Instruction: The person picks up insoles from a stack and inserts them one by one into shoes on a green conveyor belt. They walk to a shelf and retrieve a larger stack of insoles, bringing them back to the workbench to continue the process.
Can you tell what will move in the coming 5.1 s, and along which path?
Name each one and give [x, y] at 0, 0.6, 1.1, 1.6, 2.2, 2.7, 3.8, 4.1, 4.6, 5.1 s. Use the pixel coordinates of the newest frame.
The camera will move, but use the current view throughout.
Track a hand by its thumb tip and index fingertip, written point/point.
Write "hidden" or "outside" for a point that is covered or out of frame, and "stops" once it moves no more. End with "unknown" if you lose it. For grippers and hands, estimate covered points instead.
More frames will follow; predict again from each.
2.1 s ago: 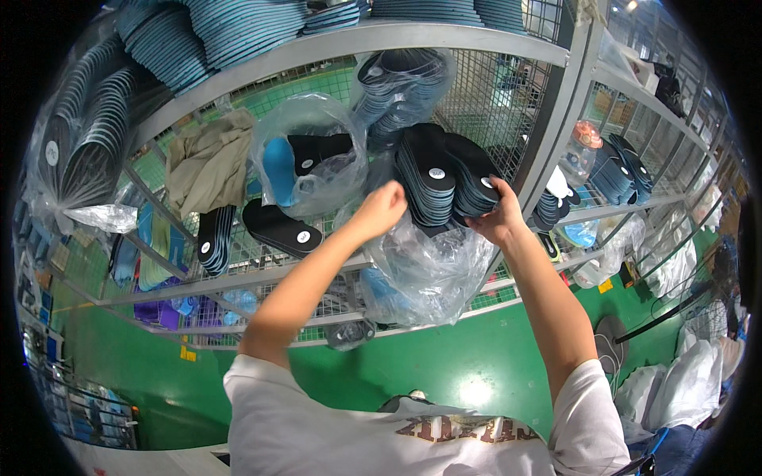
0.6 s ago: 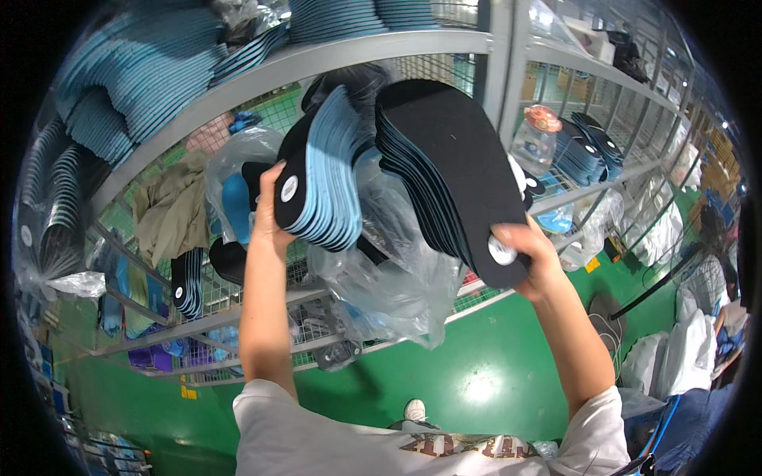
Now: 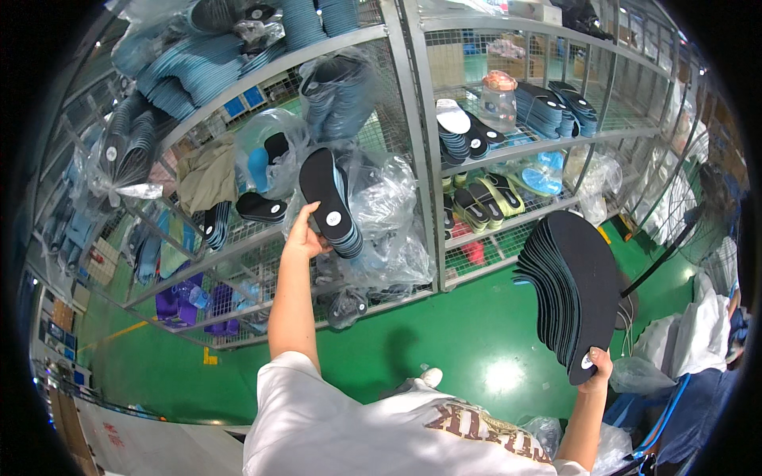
stack of black and blue insoles: [330, 202] [328, 139] [621, 454] hidden hidden hidden hidden hidden hidden hidden
stack of black and blue insoles: [571, 292] [602, 381] hidden hidden hidden hidden hidden hidden hidden hidden
left hand: [315, 201]/[328, 211] [296, 158]/[317, 149] [623, 444]/[625, 428] unknown
right hand: [592, 352]/[586, 317] [594, 422]/[593, 412] outside unknown

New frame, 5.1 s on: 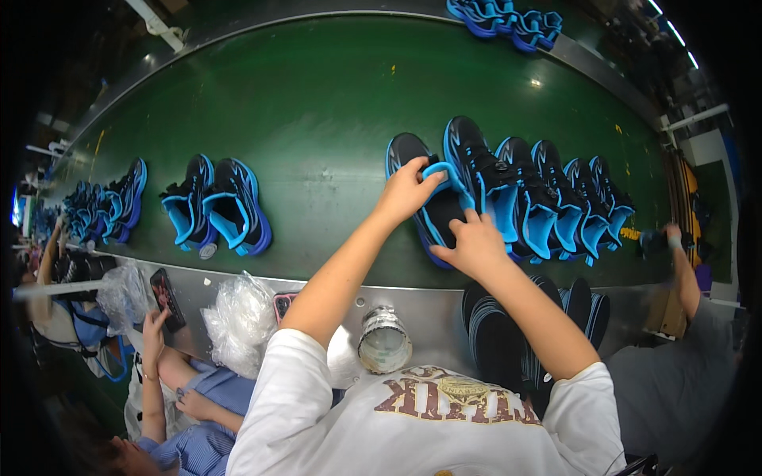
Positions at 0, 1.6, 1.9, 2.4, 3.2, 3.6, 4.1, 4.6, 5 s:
black and blue sneaker: [426, 200] [427, 195] [420, 195] [430, 197] [381, 200] stops
black and blue sneaker: [479, 173] [479, 173] [479, 173] [479, 173] [479, 173] [478, 194] [461, 208] stops
black insole with blue underside: [445, 217] hidden hidden [445, 217] [389, 222] stops
black insole with blue underside: hidden hidden hidden hidden [573, 323] [627, 290] [474, 210] [476, 219] [461, 216]
left hand: [441, 178]/[430, 165] [447, 182]/[435, 171] [449, 188]/[436, 173] [445, 187]/[429, 167] [367, 123]/[356, 109] [501, 162]/[482, 150] [473, 170]/[455, 186] [464, 174]/[451, 183] [460, 176]/[451, 187]
right hand: [442, 247]/[456, 231] [440, 233]/[429, 220] [427, 222]/[419, 213] [440, 258]/[455, 253] [561, 361]/[578, 348] [619, 318]/[619, 311] [475, 234]/[475, 232] [487, 249]/[490, 246] [465, 231]/[465, 230]

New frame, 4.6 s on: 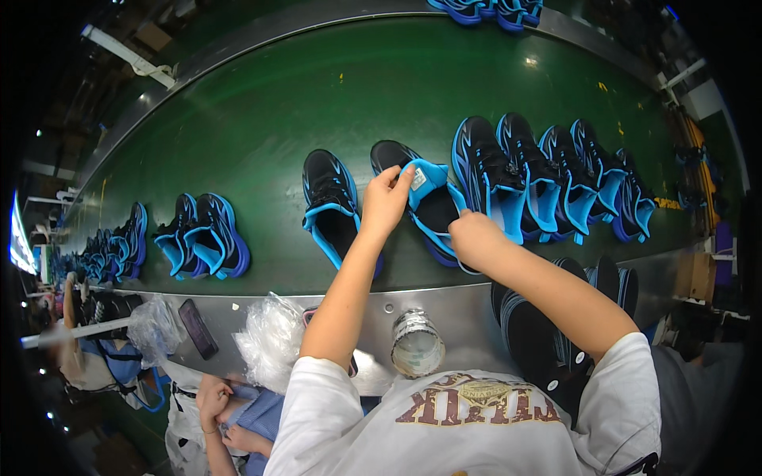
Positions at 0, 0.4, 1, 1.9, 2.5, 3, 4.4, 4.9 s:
black and blue sneaker: [423, 202] [418, 197] [426, 200] [416, 208] [432, 216] [401, 204] [413, 209] [413, 209]
black and blue sneaker: [487, 178] [487, 178] [487, 178] [487, 178] [487, 178] [487, 178] [518, 186] [511, 194]
black insole with blue underside: [437, 212] [428, 209] [433, 213] [434, 220] [434, 220] [443, 239] [438, 222] [438, 222]
black insole with blue underside: hidden hidden hidden hidden hidden hidden [563, 337] [576, 228]
left hand: [412, 169]/[405, 179] [408, 171]/[405, 184] [411, 174]/[400, 161] [401, 198]/[391, 186] [436, 182]/[441, 179] [419, 243]/[424, 233] [547, 184]/[525, 152] [524, 156]/[512, 164]
right hand: [455, 241]/[460, 236] [435, 224]/[437, 222] [444, 240]/[450, 234] [493, 260]/[495, 237] [523, 244]/[523, 221] [467, 284]/[467, 264] [555, 375]/[573, 356] [582, 254]/[584, 254]

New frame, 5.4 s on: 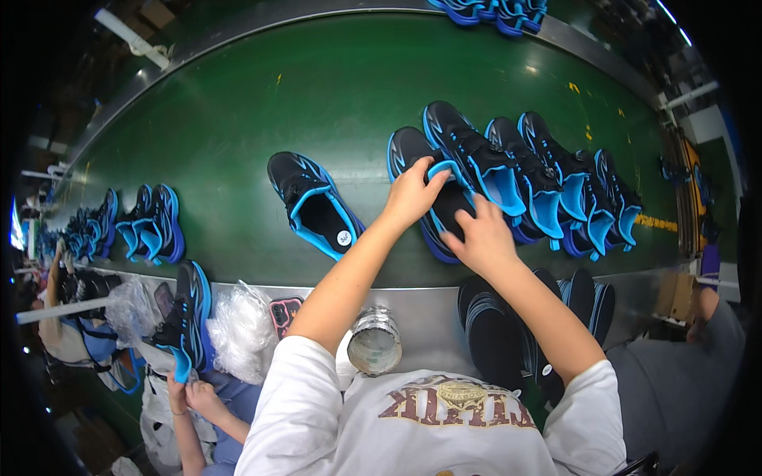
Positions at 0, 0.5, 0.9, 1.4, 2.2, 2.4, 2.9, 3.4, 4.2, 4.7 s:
black and blue sneaker: [474, 158] [474, 158] [474, 158] [474, 158] [474, 158] [474, 158] [469, 165] [481, 205] [478, 202] [475, 200]
black insole with blue underside: [452, 208] [451, 198] [453, 205] [451, 209] [421, 220] stops
black insole with blue underside: hidden hidden hidden hidden hidden [566, 314] [569, 332] [598, 292] [498, 219] [484, 215]
left hand: [445, 172]/[426, 161] [444, 169]/[435, 175] [444, 170]/[426, 155] [443, 183]/[445, 171] [377, 189]/[378, 177] [453, 175]/[457, 180] [494, 149]/[474, 137] [496, 167]/[478, 184] [498, 173]/[481, 183] [486, 173]/[471, 190]
right hand: [450, 231]/[459, 218] [445, 216]/[447, 217] [457, 236]/[460, 234] [449, 251]/[455, 237] [540, 302]/[557, 276] [553, 342]/[573, 316] [551, 363]/[574, 337] [599, 306]/[598, 303] [507, 253]/[510, 247] [482, 234]/[485, 230]

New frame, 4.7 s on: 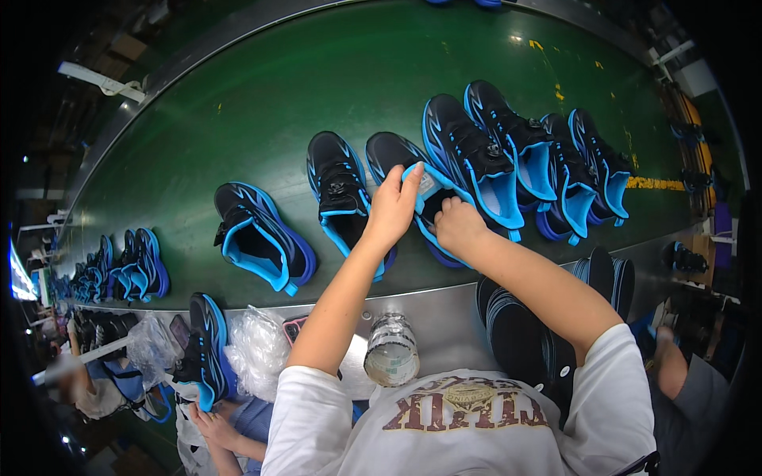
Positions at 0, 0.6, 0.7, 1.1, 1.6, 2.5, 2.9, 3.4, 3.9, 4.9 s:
black and blue sneaker: [472, 164] [472, 164] [472, 164] [472, 164] [472, 164] [474, 169] [476, 186] stops
black insole with blue underside: [437, 208] [438, 214] [441, 222] stops
black insole with blue underside: hidden hidden hidden hidden hidden [584, 229] [500, 203] [501, 205] [491, 191] [500, 207]
left hand: [420, 167]/[411, 188] [422, 179]/[410, 163] [426, 188]/[418, 171] [417, 217]/[412, 206] [403, 197]/[394, 189] [498, 157]/[476, 140] [492, 147]/[473, 169] [497, 150]/[476, 158] [494, 151]/[475, 168] [515, 184]/[498, 170]
right hand: [440, 228]/[445, 221] [448, 244]/[454, 239] [446, 259]/[469, 255] [470, 287]/[472, 273] [480, 293]/[482, 269] [589, 290]/[599, 269] [514, 221]/[514, 219] [509, 243]/[516, 226] [485, 210]/[487, 207] [472, 213]/[465, 205]

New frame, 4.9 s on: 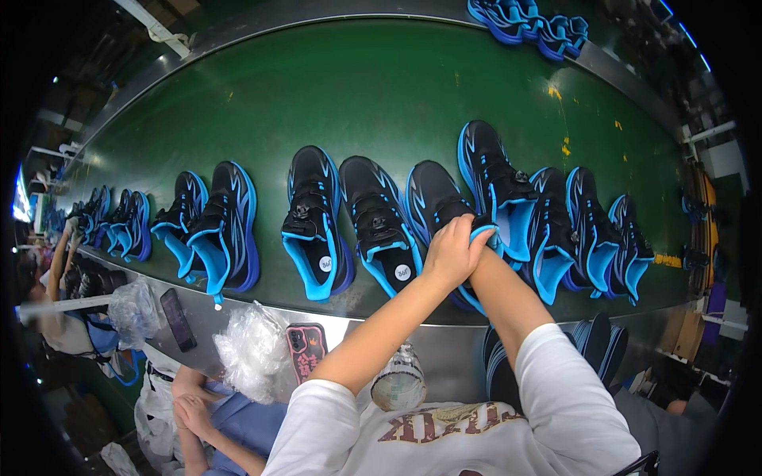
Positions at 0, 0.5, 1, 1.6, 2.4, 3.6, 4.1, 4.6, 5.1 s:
black and blue sneaker: [446, 226] [453, 234] [458, 238] [450, 237] [453, 240] [463, 246] stops
black and blue sneaker: [497, 188] [497, 188] [497, 188] [497, 188] [497, 188] [497, 188] [493, 197] [525, 236] [525, 254]
black and blue sneaker: [548, 233] [548, 233] [548, 233] [575, 221] [581, 225] stops
black and blue sneaker: [591, 231] [591, 231] [591, 231] [609, 227] [612, 233] stops
black insole with blue underside: [468, 255] [470, 265] [477, 273] stops
black insole with blue underside: hidden hidden hidden hidden [572, 362] [579, 366] [597, 364] [625, 353] [535, 252]
left hand: [485, 235]/[471, 218] [466, 207]/[456, 188] [461, 237]/[453, 223] [449, 228]/[442, 218] [438, 220]/[441, 205] [467, 222]/[452, 232] [508, 195]/[506, 167] [544, 208]/[521, 210] [550, 230]/[527, 235]
right hand: [443, 253]/[440, 243] [463, 305]/[491, 305] [483, 326]/[488, 314] [579, 277]/[589, 262] [555, 397]/[575, 380] [569, 396]/[592, 375] [587, 391]/[602, 374] [623, 377]/[627, 366] [536, 279]/[535, 275]

